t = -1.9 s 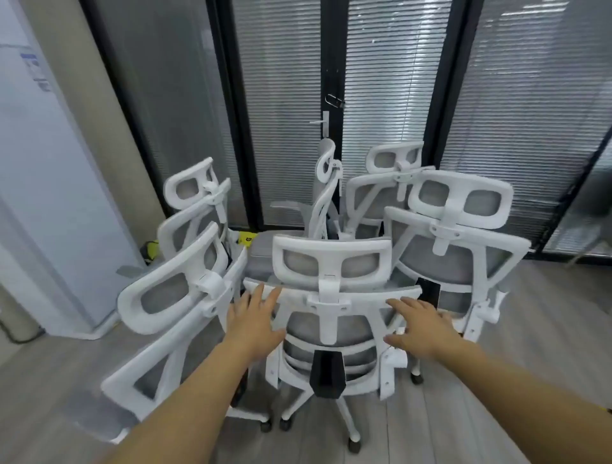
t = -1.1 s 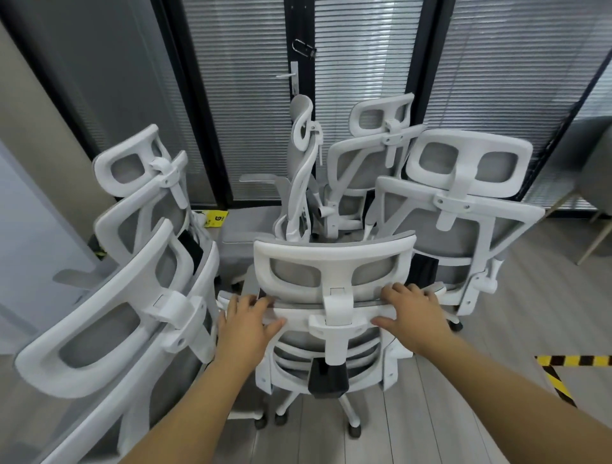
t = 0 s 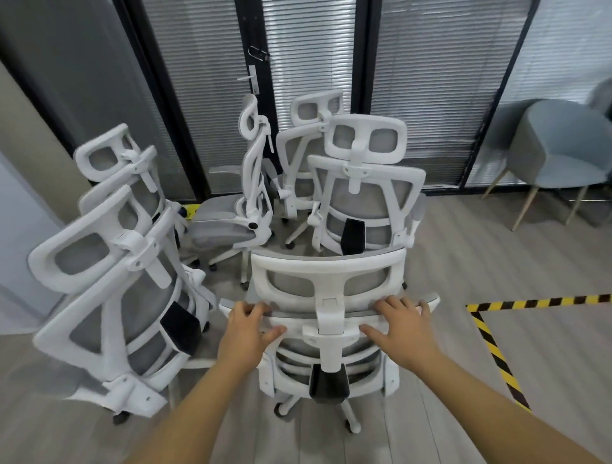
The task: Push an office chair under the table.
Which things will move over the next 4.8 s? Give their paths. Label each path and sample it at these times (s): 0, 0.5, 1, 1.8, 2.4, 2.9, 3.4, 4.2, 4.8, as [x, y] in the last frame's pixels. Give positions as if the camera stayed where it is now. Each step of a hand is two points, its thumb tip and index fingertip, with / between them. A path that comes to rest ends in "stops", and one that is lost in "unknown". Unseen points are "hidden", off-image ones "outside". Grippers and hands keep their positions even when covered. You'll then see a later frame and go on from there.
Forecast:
white mesh office chair: [330, 340] [383, 355] [464, 362] outside outside hidden hidden hidden hidden
left hand: [284, 325]/[272, 310] [339, 326]/[333, 306] [431, 316]/[428, 290] outside outside outside unknown
right hand: [362, 322]/[369, 307] [428, 360]/[441, 352] [551, 402]/[569, 404] outside outside unknown

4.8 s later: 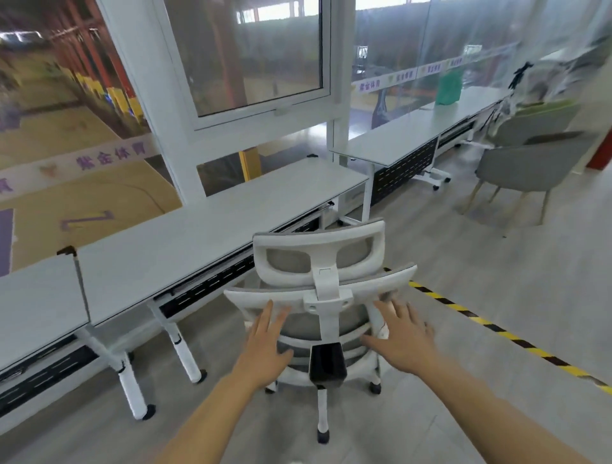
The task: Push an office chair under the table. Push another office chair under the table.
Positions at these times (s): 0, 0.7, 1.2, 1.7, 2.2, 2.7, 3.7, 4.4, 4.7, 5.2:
white mesh office chair: [327, 323] [323, 272] stops
left hand: [291, 349]/[288, 303] [392, 320]/[404, 285] outside unknown
right hand: [360, 332]/[375, 296] [438, 369]/[481, 366] outside unknown

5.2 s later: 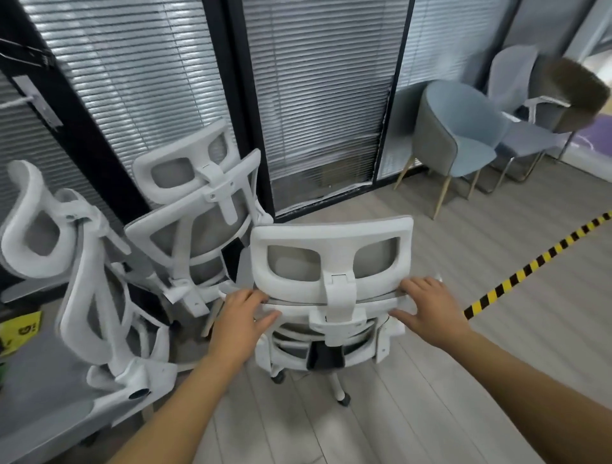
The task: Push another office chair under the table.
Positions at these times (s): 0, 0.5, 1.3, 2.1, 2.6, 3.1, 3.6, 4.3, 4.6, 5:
white mesh office chair: [333, 320] [387, 342] [533, 328] outside outside outside outside outside outside outside
left hand: [278, 312]/[269, 304] [365, 342]/[354, 331] [555, 297]/[547, 290] outside outside outside outside outside outside outside
right hand: [389, 313]/[401, 298] [491, 346]/[497, 325] outside outside outside outside outside outside outside outside

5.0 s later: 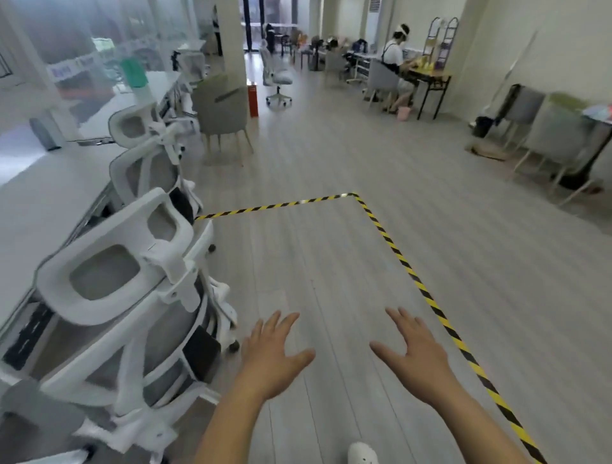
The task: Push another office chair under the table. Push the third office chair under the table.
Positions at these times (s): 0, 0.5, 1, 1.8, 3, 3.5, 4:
left hand: [313, 345]/[298, 307] [491, 330]/[479, 290] outside outside outside outside outside
right hand: [374, 339]/[388, 304] [545, 337]/[561, 320] outside outside outside outside outside

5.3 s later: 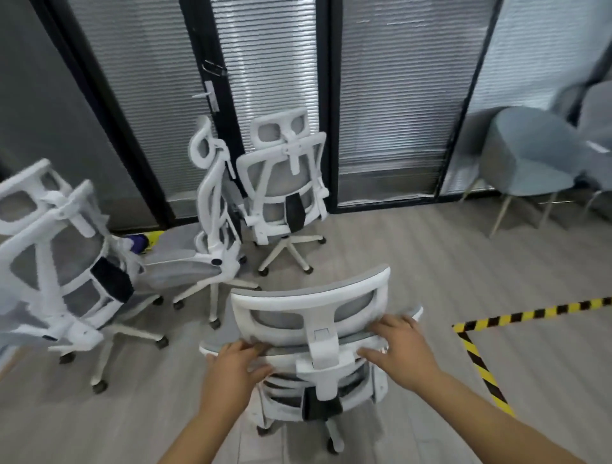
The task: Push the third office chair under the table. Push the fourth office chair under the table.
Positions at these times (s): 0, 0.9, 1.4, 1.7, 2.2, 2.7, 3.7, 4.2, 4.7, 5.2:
white mesh office chair: [320, 373] outside outside outside outside outside outside hidden hidden hidden
left hand: [274, 368]/[271, 346] [594, 304]/[597, 289] outside outside outside outside unknown
right hand: [359, 349]/[361, 328] outside outside outside outside outside unknown

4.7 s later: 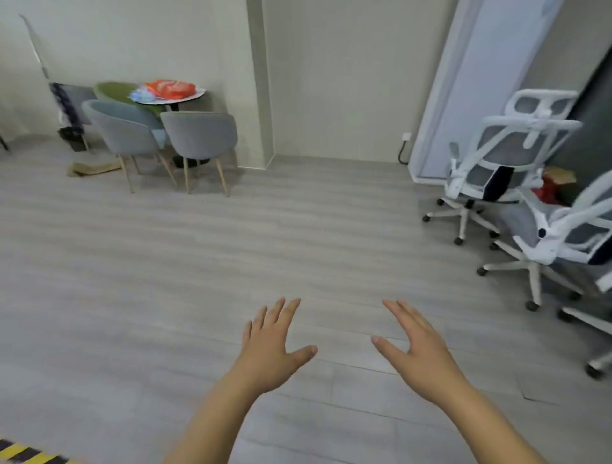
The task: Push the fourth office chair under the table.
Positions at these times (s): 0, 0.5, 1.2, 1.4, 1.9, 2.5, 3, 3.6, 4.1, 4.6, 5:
white mesh office chair: [502, 161] [502, 161] [502, 161] [502, 161] [502, 161] [501, 162] [488, 159] [467, 157] [445, 160] [416, 165] [399, 174]
left hand: [316, 343]/[299, 294] [441, 255]/[433, 226] [470, 172]/[463, 159] [474, 151]/[468, 141] [499, 118]/[500, 108] [504, 117]/[503, 118] [483, 107]/[483, 110] [459, 105]/[459, 109] [437, 110]/[440, 109] [408, 110]/[411, 115] [396, 119]/[402, 121]
right hand: [376, 335]/[385, 297] [494, 273]/[513, 260] [511, 178]/[522, 171] [521, 148]/[533, 142] [540, 125]/[552, 119] [546, 125]/[551, 121] [520, 124]/[529, 122] [490, 121]/[499, 120] [466, 122]/[475, 123] [427, 125]/[436, 127] [402, 131]/[411, 135]

